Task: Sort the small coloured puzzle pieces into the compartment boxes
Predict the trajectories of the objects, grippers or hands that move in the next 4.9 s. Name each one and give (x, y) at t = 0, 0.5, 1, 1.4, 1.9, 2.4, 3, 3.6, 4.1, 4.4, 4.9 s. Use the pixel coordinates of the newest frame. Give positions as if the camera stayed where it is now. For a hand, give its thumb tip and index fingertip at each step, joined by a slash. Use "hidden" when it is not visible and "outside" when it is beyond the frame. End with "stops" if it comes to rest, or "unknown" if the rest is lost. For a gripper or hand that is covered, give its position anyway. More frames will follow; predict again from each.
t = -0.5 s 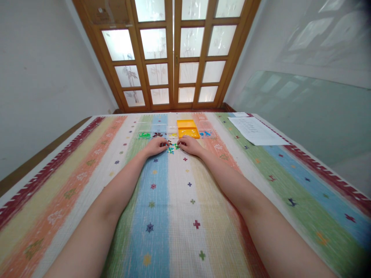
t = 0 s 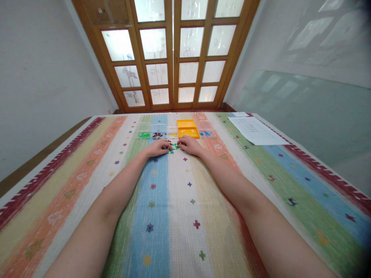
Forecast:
small green puzzle piece: (170, 148) (163, 138) (147, 132) (146, 132) hidden hidden hidden hidden hidden hidden hidden
small blue puzzle piece: hidden hidden hidden hidden hidden hidden hidden (174, 150) (176, 145) (193, 129) (205, 128)
left hand: (169, 151)/(173, 152) (163, 139)/(165, 139) (146, 133)/(148, 130) (146, 133)/(147, 129) (147, 135)/(148, 130) (147, 136)/(148, 130) (148, 135)/(150, 131) (154, 136)/(158, 134) (164, 142)/(168, 141) (170, 147)/(173, 149) (171, 149)/(174, 149)
right hand: (180, 145)/(178, 146) (180, 145)/(178, 146) (180, 145)/(178, 146) (180, 145)/(178, 146) (180, 145)/(178, 146) (180, 145)/(178, 146) (178, 148)/(176, 148) (175, 152)/(173, 152) (177, 147)/(177, 147) (194, 131)/(192, 130) (207, 130)/(205, 128)

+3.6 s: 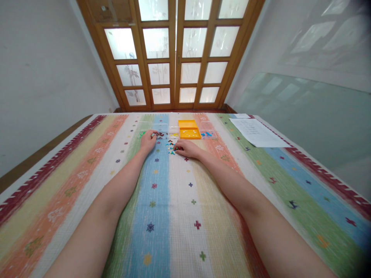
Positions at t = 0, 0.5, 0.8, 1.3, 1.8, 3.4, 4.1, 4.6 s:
small blue puzzle piece: (175, 150) (177, 145) (194, 129) (207, 129) hidden hidden hidden hidden
small green puzzle piece: hidden hidden hidden hidden (172, 148) (147, 132) hidden hidden
left hand: (155, 136)/(159, 134) (165, 141)/(169, 141) (172, 147)/(174, 149) (172, 149)/(175, 149) (172, 149)/(174, 149) (145, 134)/(148, 131) (160, 140)/(164, 141) (161, 141)/(165, 141)
right hand: (176, 152)/(174, 152) (178, 147)/(178, 147) (195, 131)/(194, 131) (209, 131)/(207, 129) (203, 132)/(200, 130) (196, 133)/(194, 133) (177, 155)/(174, 154) (176, 153)/(174, 154)

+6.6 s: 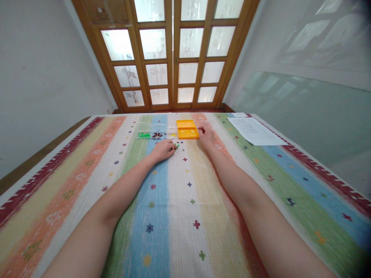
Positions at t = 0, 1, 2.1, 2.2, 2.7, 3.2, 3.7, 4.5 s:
small green puzzle piece: (174, 149) (161, 136) (142, 132) (142, 132) hidden hidden hidden hidden
left hand: (175, 150)/(177, 150) (160, 137)/(162, 137) (143, 134)/(143, 130) (142, 135)/(143, 130) (156, 137)/(159, 136) (164, 146)/(168, 145) stops
right hand: (202, 131)/(198, 130) (198, 132)/(194, 131) (196, 133)/(192, 132) (196, 134)/(192, 132) (195, 134)/(192, 133) (193, 135)/(189, 134) (176, 148)/(172, 144) (180, 142)/(178, 142)

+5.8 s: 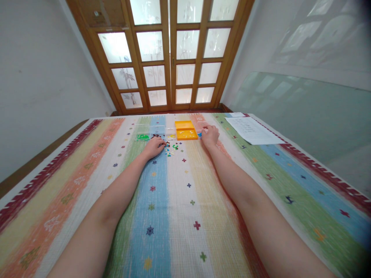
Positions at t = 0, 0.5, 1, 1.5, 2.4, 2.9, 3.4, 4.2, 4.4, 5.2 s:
left hand: (165, 146)/(167, 147) (172, 149)/(178, 146) (172, 148)/(177, 147) (171, 149)/(175, 148) (170, 149)/(172, 149) (171, 148)/(172, 150) (170, 147)/(173, 147) (168, 150)/(171, 151) stops

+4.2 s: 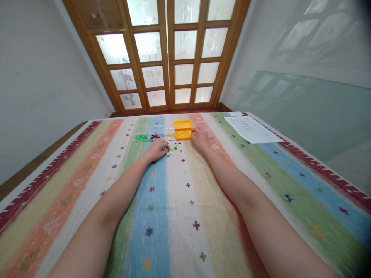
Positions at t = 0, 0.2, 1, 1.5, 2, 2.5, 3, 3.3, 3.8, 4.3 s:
small green puzzle piece: hidden hidden hidden (170, 147) (165, 142) (155, 136) (143, 134) hidden hidden hidden
left hand: (167, 150)/(170, 151) (167, 150)/(170, 151) (167, 150)/(168, 150) (169, 147)/(171, 147) (165, 142)/(165, 144) (154, 135)/(155, 137) (142, 137)/(143, 133) (143, 138)/(143, 132) (145, 138)/(147, 134) (165, 147)/(166, 147)

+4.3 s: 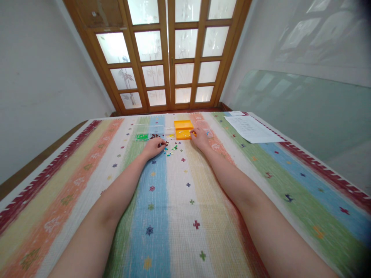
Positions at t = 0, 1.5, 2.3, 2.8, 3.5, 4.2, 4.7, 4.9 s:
small green puzzle piece: (166, 144) (161, 138) (148, 133) (144, 134) hidden hidden hidden hidden
left hand: (165, 146)/(166, 146) (161, 140)/(162, 141) (147, 135)/(148, 134) (144, 136)/(145, 133) (145, 138)/(144, 131) (159, 144)/(162, 143) (162, 147)/(164, 147) (162, 147)/(164, 147)

